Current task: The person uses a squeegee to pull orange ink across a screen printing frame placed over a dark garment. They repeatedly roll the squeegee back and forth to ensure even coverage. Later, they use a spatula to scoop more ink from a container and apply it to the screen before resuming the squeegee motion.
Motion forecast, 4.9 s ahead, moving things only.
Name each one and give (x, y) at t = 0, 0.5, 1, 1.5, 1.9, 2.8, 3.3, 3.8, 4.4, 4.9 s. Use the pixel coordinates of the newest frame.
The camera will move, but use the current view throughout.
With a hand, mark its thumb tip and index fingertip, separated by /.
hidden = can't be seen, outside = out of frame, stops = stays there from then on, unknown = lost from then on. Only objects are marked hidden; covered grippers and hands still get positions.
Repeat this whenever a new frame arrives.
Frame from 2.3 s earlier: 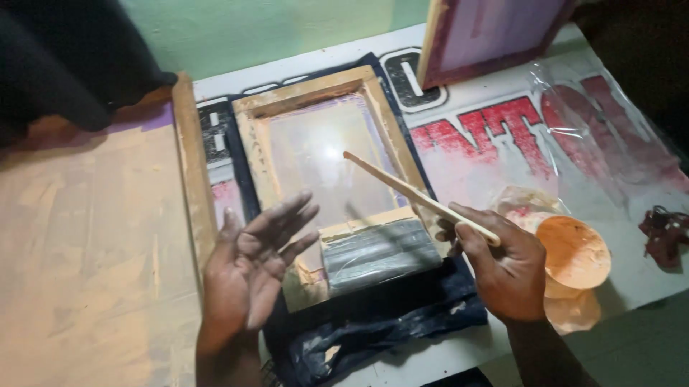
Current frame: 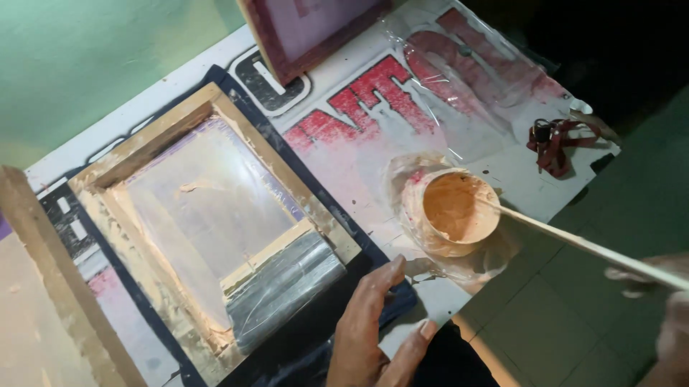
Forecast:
cream plastic spatula: (598, 250) (493, 275) (481, 273) (483, 268) (486, 268) (481, 258) (520, 282) (491, 252) (520, 214) (568, 217)
left hand: (424, 322)/(402, 259) (461, 294)/(405, 229) (459, 297)/(407, 230) (460, 300)/(409, 231) (424, 258)/(382, 207) (475, 110)/(447, 120) (482, 119)/(453, 117) (477, 122)/(452, 125) (482, 120)/(458, 132) (479, 115)/(461, 120)
right hand: (647, 276)/(596, 278) (519, 337)/(492, 299) (492, 337)/(478, 304) (488, 328)/(477, 302) (496, 324)/(480, 303) (488, 320)/(479, 285) (523, 331)/(525, 296) (509, 299)/(498, 271) (540, 220)/(535, 219) (633, 216)/(619, 202)

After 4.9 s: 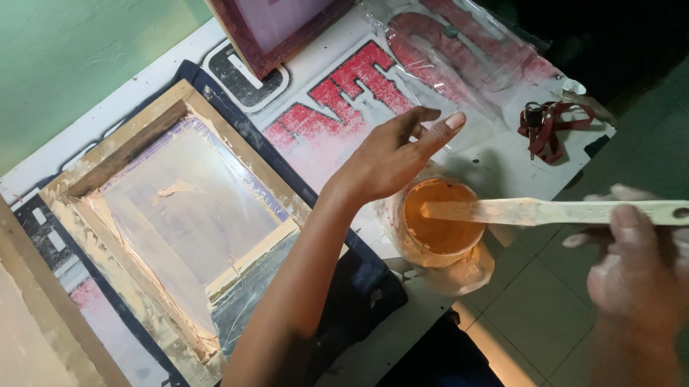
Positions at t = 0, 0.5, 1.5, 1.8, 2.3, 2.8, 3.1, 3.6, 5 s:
cream plastic spatula: (560, 212) (510, 218) (186, 231) (208, 229) (170, 249) (177, 244) (182, 247) (172, 258) (183, 241)
left hand: (453, 116)/(442, 118) (219, 294)/(233, 233) outside/(152, 355) outside/(160, 350) outside/(157, 360) outside/(157, 361) outside/(159, 360) outside/(161, 363) (130, 385)/(172, 314)
right hand: (626, 209)/(611, 194) (617, 236)/(595, 230) (202, 242)/(180, 230) (245, 259)/(214, 247) (207, 265)/(174, 262) (217, 265)/(179, 261) (222, 271)/(185, 269) (218, 285)/(184, 280) (225, 265)/(189, 261)

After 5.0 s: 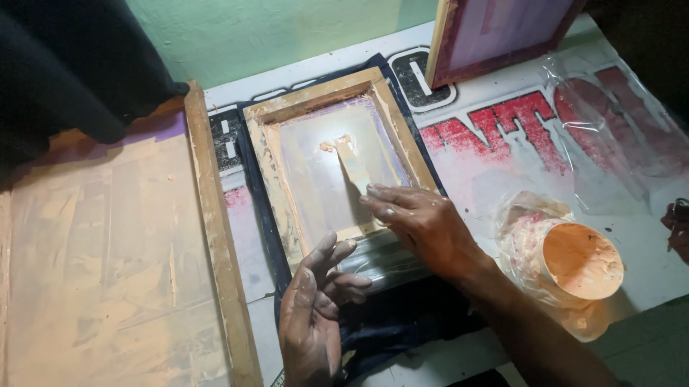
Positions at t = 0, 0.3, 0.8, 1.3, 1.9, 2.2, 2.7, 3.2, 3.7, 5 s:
cream plastic spatula: (363, 185) (384, 181) (458, 163) (433, 192) (433, 203) (433, 202) (440, 184) (420, 186) (418, 198) (439, 192)
left hand: (305, 272)/(331, 237) (328, 280)/(324, 240) (378, 294)/(356, 245) (415, 276)/(389, 235) (416, 235)/(426, 191) (415, 237)/(426, 193) (339, 274)/(294, 222) (307, 269)/(304, 220) (361, 272)/(331, 236) (352, 270)/(323, 223)
right hand: (382, 219)/(364, 202) (412, 220)/(401, 200) (502, 176)/(506, 157) (465, 209)/(476, 188) (459, 221)/(468, 206) (459, 223)/(466, 208) (466, 211)/(473, 199) (450, 203)/(461, 189) (446, 225)/(454, 212) (468, 217)/(478, 202)

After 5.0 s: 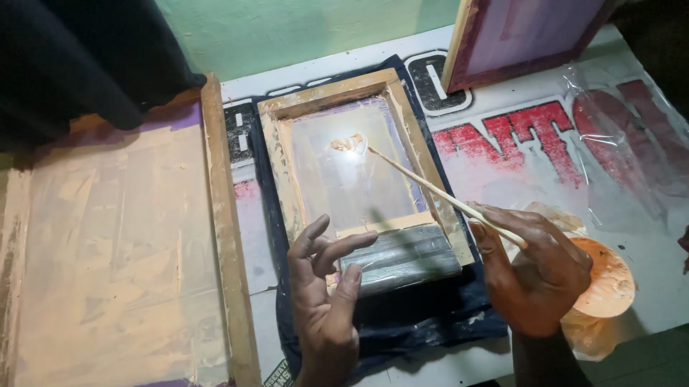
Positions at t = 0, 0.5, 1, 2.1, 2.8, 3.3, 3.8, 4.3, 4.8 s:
cream plastic spatula: (448, 199) (544, 218) outside (589, 350) (583, 162) (597, 148) stops
orange ink tub wrapped in a plastic bag: (590, 283) (590, 283) (590, 283) (556, 280) (529, 149) stops
left hand: (354, 271)/(328, 222) (366, 273)/(336, 237) outside/(553, 365) outside/(564, 350) (537, 377)/(542, 344) (396, 303)/(443, 262) (335, 351)/(416, 265) outside/(499, 309) (414, 349)/(378, 232)
right hand: (476, 226)/(487, 211) (608, 246)/(633, 239) outside (565, 360)/(609, 319) (527, 194)/(576, 172) (566, 268)/(580, 249) (467, 305)/(435, 228) (531, 266)/(483, 174) unknown

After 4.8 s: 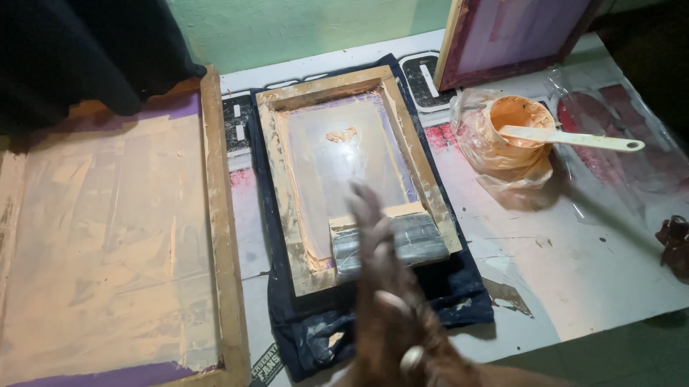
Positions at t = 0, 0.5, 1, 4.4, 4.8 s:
left hand: (388, 291)/(360, 198) (247, 261)/(323, 192) (274, 263)/(342, 183) (480, 381)/(512, 358) (362, 299)/(358, 261)

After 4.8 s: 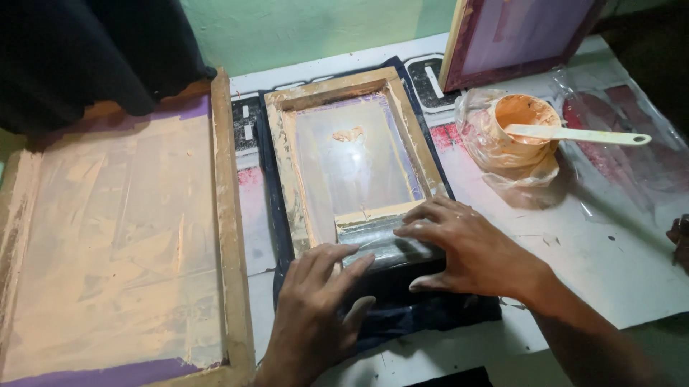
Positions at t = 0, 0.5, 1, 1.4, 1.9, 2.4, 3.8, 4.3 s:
metal-handled squeegee: (390, 239) (379, 223) (359, 143) (344, 114) (341, 115) (340, 127) stops
left hand: (374, 293)/(370, 254) (368, 248)/(366, 215) (334, 154)/(331, 144) (314, 112)/(319, 116) (321, 132)/(319, 121) (318, 144)/(316, 134) (317, 154)/(314, 141) (320, 149)/(314, 134)
right hand: (411, 290)/(394, 237) (414, 238)/(385, 211) (397, 146)/(384, 128) (381, 114)/(374, 107) (365, 127)/(372, 115) (368, 131)/(375, 127) (370, 137)/(367, 129) (372, 135)/(374, 127)

